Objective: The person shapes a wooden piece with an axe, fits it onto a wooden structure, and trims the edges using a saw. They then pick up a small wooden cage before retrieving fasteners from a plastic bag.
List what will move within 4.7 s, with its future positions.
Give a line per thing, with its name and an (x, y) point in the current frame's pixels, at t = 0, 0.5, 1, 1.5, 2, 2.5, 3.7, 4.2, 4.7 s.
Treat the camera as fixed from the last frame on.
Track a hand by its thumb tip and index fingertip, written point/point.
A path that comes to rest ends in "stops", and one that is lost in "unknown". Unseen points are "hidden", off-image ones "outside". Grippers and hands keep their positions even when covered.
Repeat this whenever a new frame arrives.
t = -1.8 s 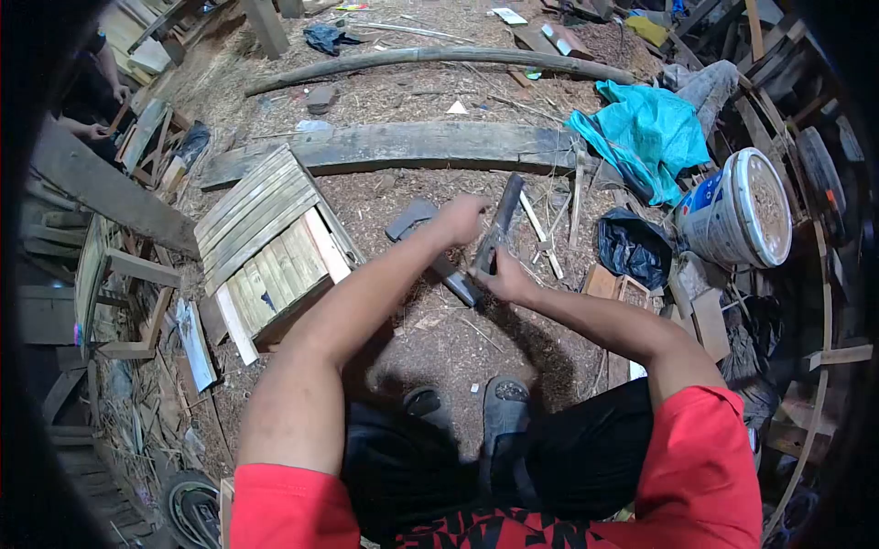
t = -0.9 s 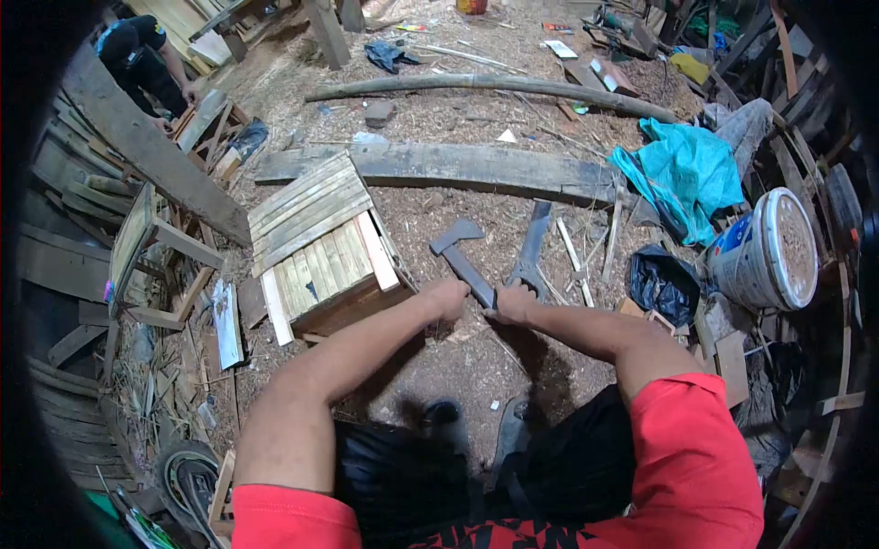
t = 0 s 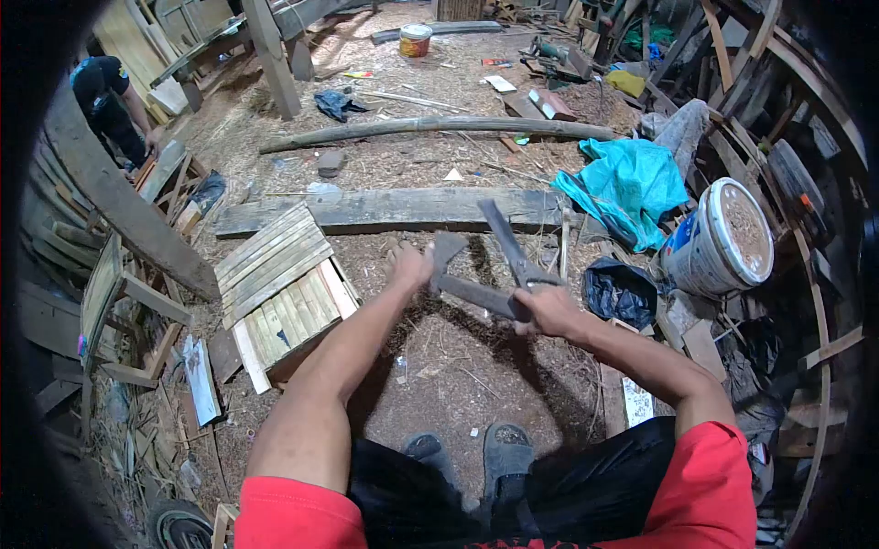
axe with dark wooden handle: (468, 288) (481, 242) (509, 235) (520, 214) (525, 233) (531, 209) (544, 233) stops
hand saw: (511, 250) (539, 193) (558, 218) (549, 224) (561, 235) (572, 206) (344, 210) (388, 201) (451, 177)
wooden house with slatted roof: (286, 295) (286, 295) (286, 295) (286, 295) (286, 295) (286, 295) (289, 301) (312, 285) (343, 291)
left hand: (428, 244)/(403, 245) (443, 182)/(458, 211) (479, 203)/(460, 202) (525, 201)/(517, 195) (516, 271)/(503, 263) (489, 260)/(476, 256) (231, 307)/(224, 321) (250, 266)/(245, 284) (320, 251)/(299, 240)
right hand: (516, 331)/(520, 297) (543, 303)/(545, 261) (539, 286)/(552, 258) (522, 271)/(538, 247) (529, 285)/(545, 266) (544, 250)/(557, 233) (306, 245)/(329, 230) (352, 227)/(372, 214) (406, 221)/(431, 191)

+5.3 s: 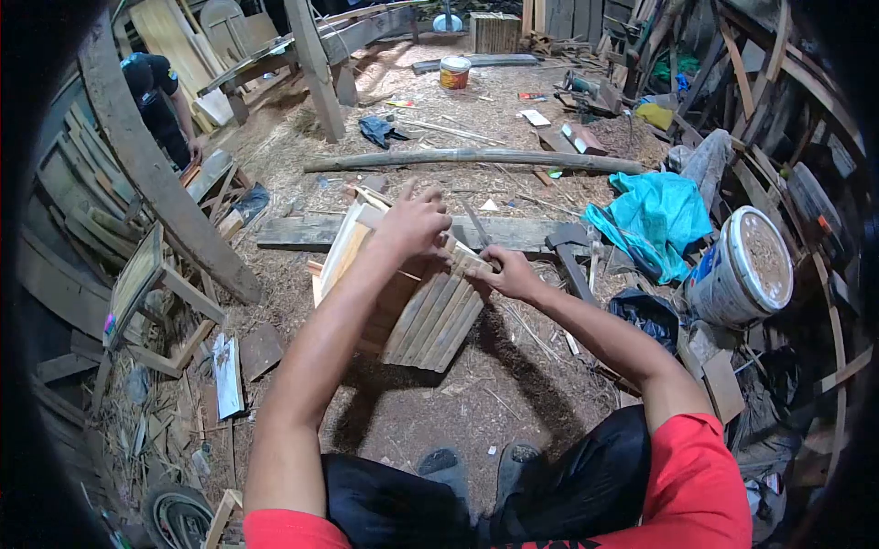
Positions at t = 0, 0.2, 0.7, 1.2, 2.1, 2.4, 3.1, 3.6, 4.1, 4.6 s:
hand saw: (481, 233) (481, 228) (459, 217) (492, 237) (496, 216) (508, 187) hidden hidden outside (531, 156)
wooden house with slatted roof: (409, 295) (404, 284) (376, 254) (415, 244) (425, 249) (424, 244) stops
left hand: (444, 254)/(438, 225) (433, 240)/(414, 188) (340, 272)/(297, 266) (370, 251)/(370, 254) (404, 247)/(380, 215) (413, 232)/(391, 208) unknown
right hand: (469, 273)/(483, 259) (462, 262)/(480, 253) (430, 246)/(448, 240) (466, 258)/(484, 264) (472, 225)/(490, 229) (479, 215)/(496, 214) unknown

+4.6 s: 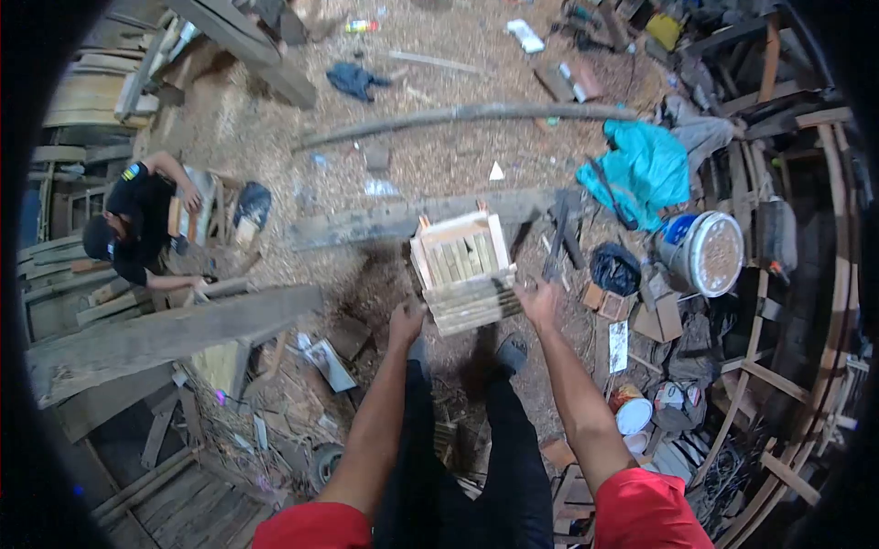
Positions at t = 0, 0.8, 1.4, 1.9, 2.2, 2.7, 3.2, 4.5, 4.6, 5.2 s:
hand saw: (555, 251) (516, 302) (511, 307) (521, 317) (522, 321) (502, 321) (508, 323) (506, 387) (490, 394) (413, 404)
wooden house with slatted roof: (464, 272) (453, 305) (458, 298) (455, 301) (457, 303) (455, 299) (462, 309) (459, 302) stops
small wooden cage with white base: (445, 442) (445, 442) (445, 442) (445, 442) (445, 442) (445, 442) (445, 442) (445, 442) (445, 442) (410, 473)
left hand: (424, 305)/(409, 305) (425, 321)/(421, 318) (437, 309)/(414, 296) (480, 322)/(470, 300) (487, 327)/(481, 304) (477, 322)/(478, 305) (484, 329)/(488, 311) (430, 419)/(425, 410) (421, 429)/(416, 420) (419, 446)/(406, 451)
right hand: (511, 286)/(531, 276) (488, 316)/(497, 318) (483, 326)/(497, 320) (513, 325)/(528, 319) (518, 337)/(532, 328) (493, 318)/(498, 316) (501, 324)/(508, 320) (496, 397)/(499, 388) (480, 410)/(480, 399) (441, 436)/(428, 431)

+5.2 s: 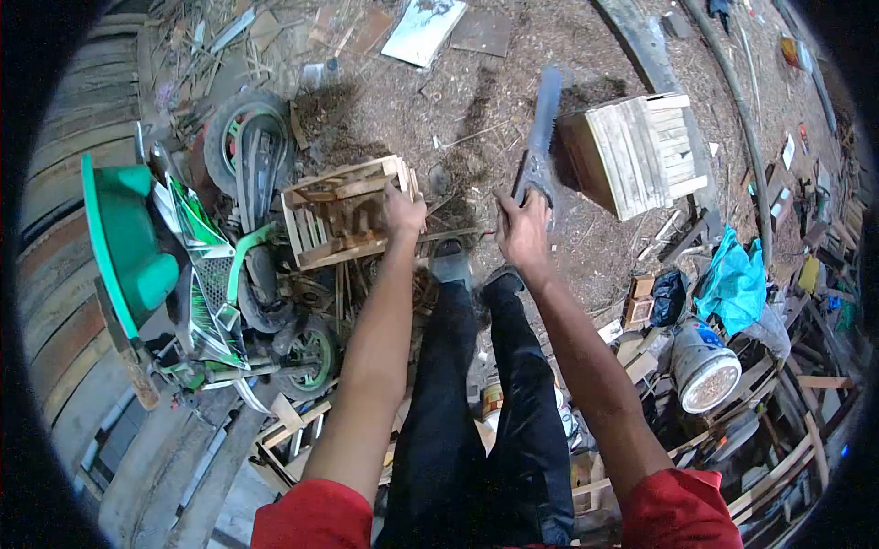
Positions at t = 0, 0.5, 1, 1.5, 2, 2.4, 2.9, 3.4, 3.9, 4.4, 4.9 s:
hand saw: (540, 144) (489, 183) (547, 180) (566, 68) (575, 159) (623, 217) (587, 217) (537, 241) (651, 432) hidden (791, 500)
small wooden cage with white base: (350, 211) (352, 212) (412, 221) (449, 178) (538, 202) (529, 198) (501, 208) (441, 217) (441, 206) stops
left hand: (417, 194)/(390, 183) (364, 217)/(361, 215) (306, 266)/(344, 277) (383, 249)/(409, 239) (466, 191)/(439, 185) (520, 190)/(497, 194) (460, 201)/(456, 212) (418, 245)/(403, 239) (548, 357)/(543, 321) (768, 523)/(787, 488) unknown
right hand: (501, 215)/(499, 189) (454, 234)/(463, 215) (512, 223)/(524, 213) (538, 158)/(547, 139) (558, 225)/(552, 206) (580, 275)/(587, 255) (558, 293)/(562, 272) (513, 314)/(517, 294) (622, 456)/(636, 446) unknown

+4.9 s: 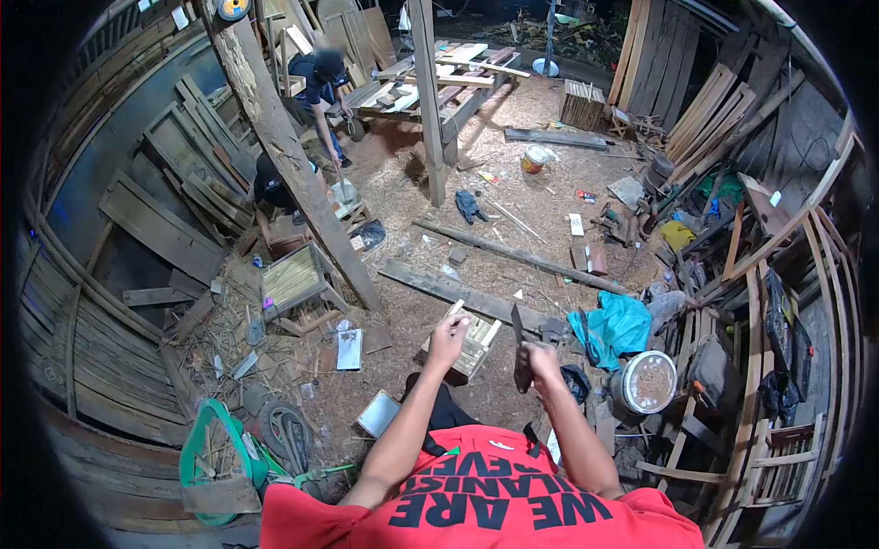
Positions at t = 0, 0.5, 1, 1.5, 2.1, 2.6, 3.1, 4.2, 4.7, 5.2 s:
hand saw: (521, 349) (509, 326) (485, 356) (479, 360) (475, 358) (474, 358) (477, 350) (481, 350) (475, 355) (481, 348)
left hand: (466, 320)/(469, 318) (463, 313)/(462, 313) (473, 350)/(477, 336) stops
right hand: (522, 343)/(521, 348) (506, 334)/(502, 341) (475, 364)/(482, 364) (472, 368)/(478, 367) (469, 368)/(476, 366) (467, 368)/(474, 367) (470, 361)/(476, 360) (475, 358)/(480, 358) (466, 366)/(472, 365) (474, 358)/(478, 358)

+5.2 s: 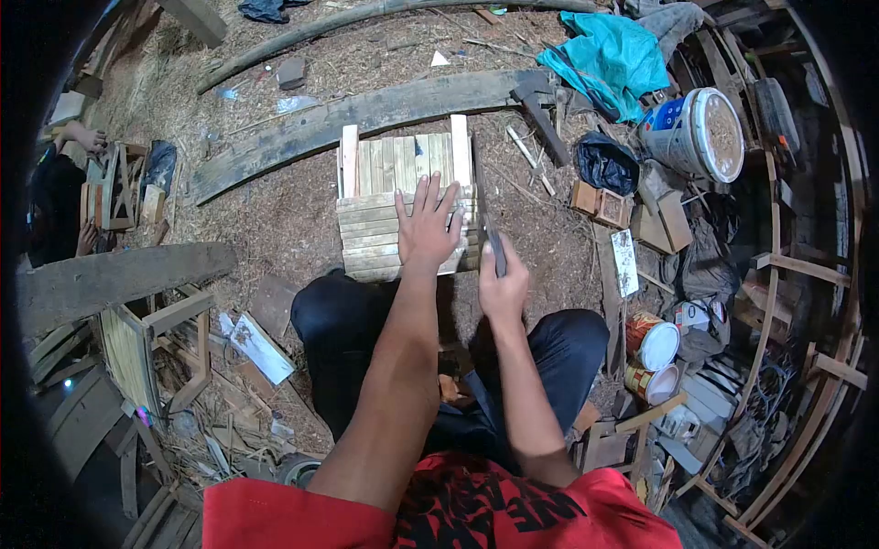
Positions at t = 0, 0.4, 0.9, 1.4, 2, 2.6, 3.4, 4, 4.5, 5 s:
hand saw: (485, 210) (484, 210) (486, 234) (482, 207) (485, 236) (485, 228) (488, 243) (485, 206) (485, 237) (485, 201)
right hand: (489, 247)/(492, 235) (488, 246)/(491, 232) (490, 275)/(497, 259) (484, 247)/(489, 234) (490, 277)/(497, 261) (489, 267)/(494, 249) (493, 273)/(497, 259) (487, 241)/(491, 231) (492, 276)/(499, 259) (486, 239)/(492, 228)

